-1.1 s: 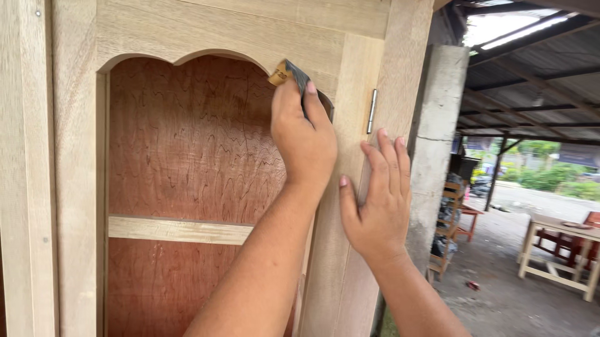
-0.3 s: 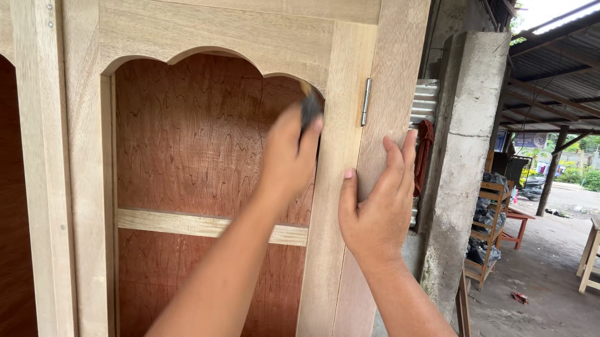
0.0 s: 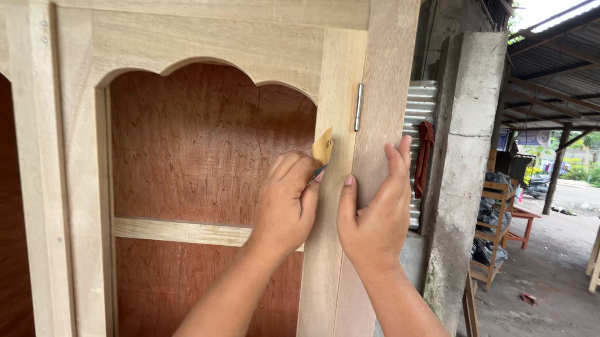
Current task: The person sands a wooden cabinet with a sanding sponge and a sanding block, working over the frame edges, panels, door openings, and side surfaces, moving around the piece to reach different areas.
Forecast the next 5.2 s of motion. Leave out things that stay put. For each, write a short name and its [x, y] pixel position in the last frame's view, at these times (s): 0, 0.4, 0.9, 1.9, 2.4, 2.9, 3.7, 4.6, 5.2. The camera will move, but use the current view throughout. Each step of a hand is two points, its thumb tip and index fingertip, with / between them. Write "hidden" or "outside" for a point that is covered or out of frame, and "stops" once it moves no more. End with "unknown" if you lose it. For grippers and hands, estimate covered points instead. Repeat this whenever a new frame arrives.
folded yellow and black sandpaper: [322, 153] [327, 163] [324, 123] [342, 128] [343, 208] [321, 205] outside outside outside
left hand: [320, 157]/[321, 146] [348, 168]/[353, 132] [321, 147]/[342, 123] [331, 127]/[345, 122] [327, 235]/[345, 202] [338, 227]/[341, 187] outside/[385, 313] outside outside
right hand: [351, 180]/[394, 145] [354, 185]/[388, 152] [350, 182]/[383, 151] [348, 181]/[382, 149] [374, 183]/[403, 145] [393, 223]/[383, 198] [417, 279]/[372, 260] outside outside

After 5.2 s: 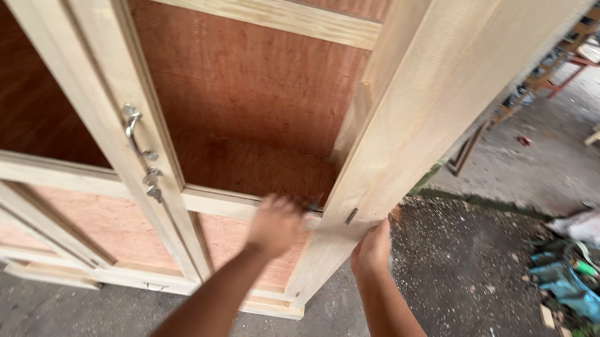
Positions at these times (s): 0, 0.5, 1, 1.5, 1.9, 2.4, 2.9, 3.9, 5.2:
folded yellow and black sandpaper: [300, 206] [303, 211] [165, 202] [208, 210] [262, 217] [235, 212] [266, 216] [296, 208] [318, 238]
left hand: [298, 216]/[287, 218] [310, 212]/[305, 188] [167, 199]/[164, 196] [221, 202]/[226, 203] [263, 210]/[269, 209] [237, 202]/[252, 204] [269, 210]/[283, 212] [303, 204]/[308, 213] [324, 224]/[328, 227]
right hand: [383, 215]/[370, 203] [380, 211]/[363, 200] [397, 200]/[382, 189] [368, 188]/[383, 162] [355, 186]/[387, 152] [356, 179]/[385, 150] [361, 178]/[392, 145] [357, 176]/[380, 145] [347, 178]/[328, 169]

